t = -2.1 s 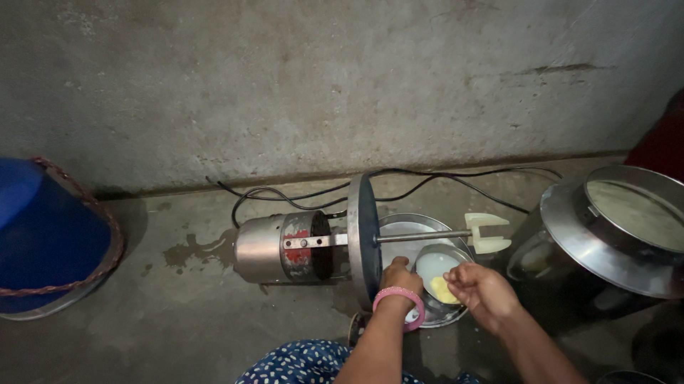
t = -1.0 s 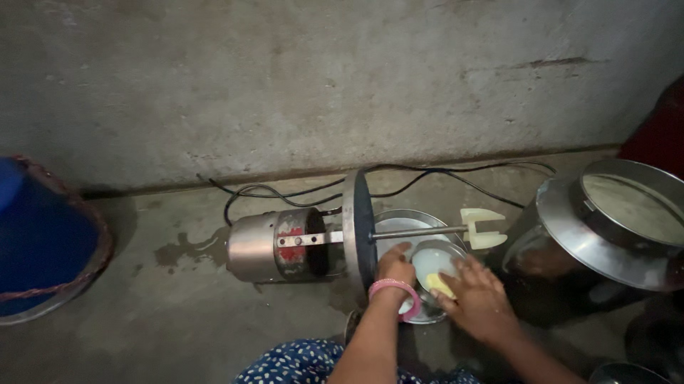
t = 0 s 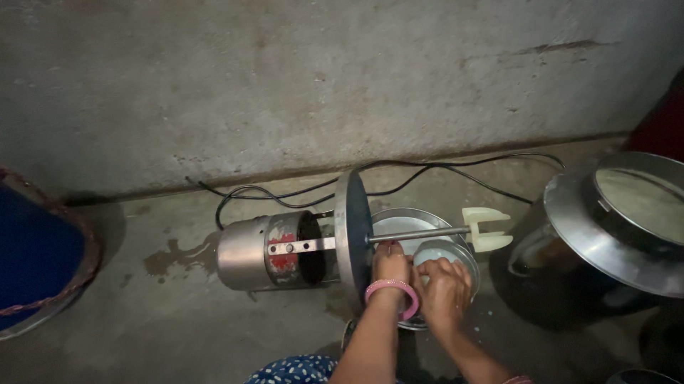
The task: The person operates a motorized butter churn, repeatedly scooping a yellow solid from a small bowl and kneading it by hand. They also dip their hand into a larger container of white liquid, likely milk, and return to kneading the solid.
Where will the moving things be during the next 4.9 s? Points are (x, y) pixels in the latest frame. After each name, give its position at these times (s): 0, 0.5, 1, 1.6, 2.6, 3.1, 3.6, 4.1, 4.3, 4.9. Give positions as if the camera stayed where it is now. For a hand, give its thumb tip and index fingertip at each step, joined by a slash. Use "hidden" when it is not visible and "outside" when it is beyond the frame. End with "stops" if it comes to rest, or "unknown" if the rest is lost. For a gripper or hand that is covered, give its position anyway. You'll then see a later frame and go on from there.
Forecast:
left hand: (395, 243)/(396, 236) (401, 251)/(404, 247) (410, 261)/(412, 258) (414, 272)/(410, 255) (413, 269)/(414, 257) (415, 270)/(412, 255) stops
right hand: (415, 270)/(421, 271) (457, 280)/(443, 269) (476, 305)/(450, 285) (437, 294)/(426, 281) (461, 263)/(453, 251) (449, 256)/(438, 252) (438, 258)/(422, 258) (435, 260)/(423, 264) (460, 285)/(437, 277) (455, 271)/(434, 260)

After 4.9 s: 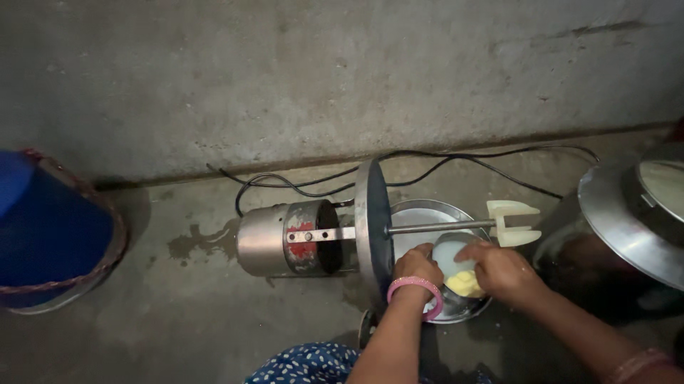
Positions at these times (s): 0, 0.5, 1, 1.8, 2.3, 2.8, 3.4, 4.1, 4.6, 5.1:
right hand: (479, 266)/(457, 254) (459, 259)/(435, 251) (462, 267)/(438, 269) (483, 275)/(457, 270) (488, 281)/(462, 268) (504, 294)/(478, 280) (476, 277)/(459, 254) (510, 249)/(473, 253) (454, 302)/(454, 257) (503, 294)/(490, 287)

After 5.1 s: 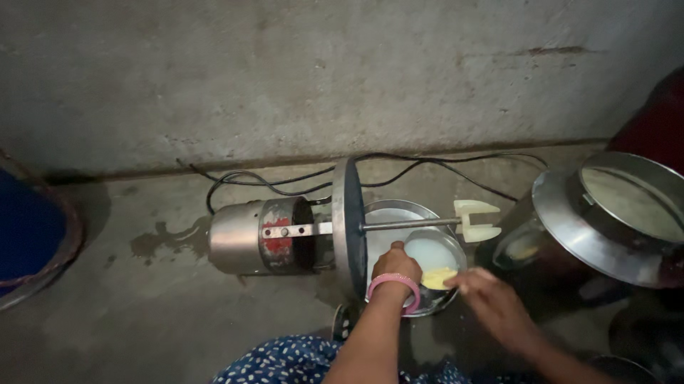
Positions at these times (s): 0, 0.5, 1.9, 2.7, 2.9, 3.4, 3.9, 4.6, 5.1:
right hand: (466, 289)/(454, 284) (495, 267)/(477, 266) (451, 277)/(471, 282) (474, 262)/(463, 269) (476, 268)/(480, 255) (474, 266)/(475, 256) (466, 270)/(466, 249) (456, 294)/(463, 274) (446, 296)/(464, 283)

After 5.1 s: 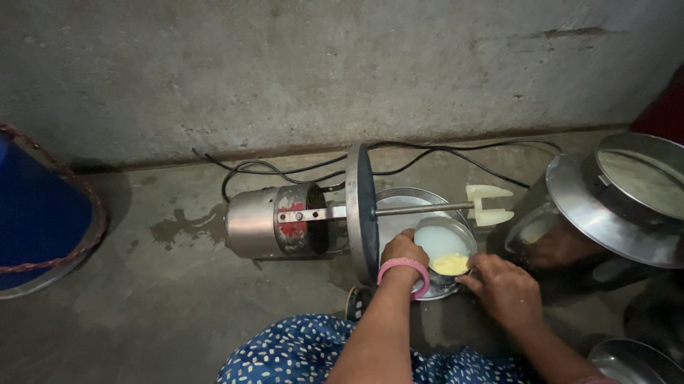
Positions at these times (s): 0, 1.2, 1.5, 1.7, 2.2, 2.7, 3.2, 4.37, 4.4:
right hand: (458, 279)/(476, 267) (467, 279)/(457, 259) (467, 284)/(446, 257) (462, 285)/(456, 244) (468, 277)/(452, 241) (455, 280)/(443, 237) (474, 255)/(463, 229) (488, 258)/(483, 262) (486, 259)/(480, 261)

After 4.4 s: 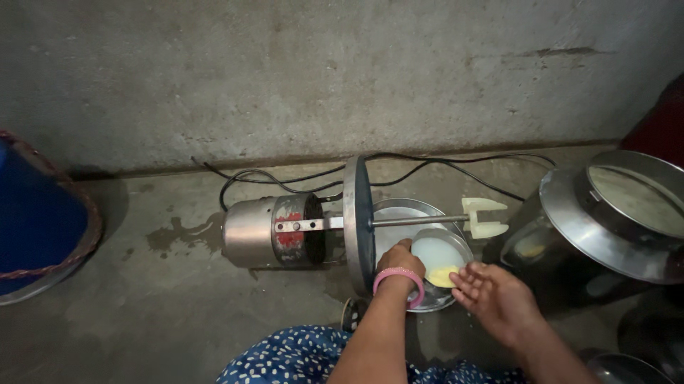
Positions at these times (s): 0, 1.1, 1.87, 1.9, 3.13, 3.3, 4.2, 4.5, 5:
right hand: (481, 271)/(475, 273) (486, 273)/(477, 281) (462, 307)/(455, 279) (458, 305)/(452, 278) (442, 304)/(441, 269) (450, 277)/(442, 257) (431, 299)/(447, 263) (471, 323)/(470, 277) (459, 303)/(455, 277)

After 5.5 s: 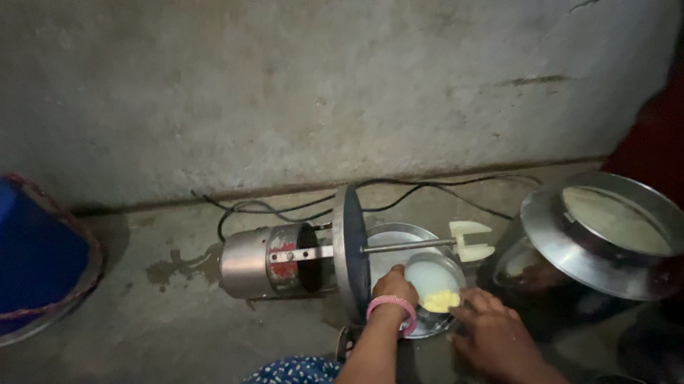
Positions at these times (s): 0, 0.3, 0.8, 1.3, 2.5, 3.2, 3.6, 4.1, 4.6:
large steel milk pot: (582, 251) (582, 251) (582, 251) (588, 252) (604, 303) (609, 297) (614, 298) (610, 299) (605, 299)
left hand: (402, 287)/(402, 270) (411, 283)/(398, 272) (520, 251)/(514, 243) (572, 212)/(564, 182) (577, 295)/(574, 240) (591, 300)/(581, 244) (594, 303)/(582, 246) (591, 302)/(582, 247) (587, 300)/(577, 245)
right hand: (456, 343)/(455, 310) (461, 320)/(459, 295) (657, 204)/(683, 179) (629, 204)/(619, 197) outside/(658, 225) (595, 264)/(583, 271) (598, 263)/(588, 267) (582, 259)/(566, 260) (537, 263)/(531, 265)

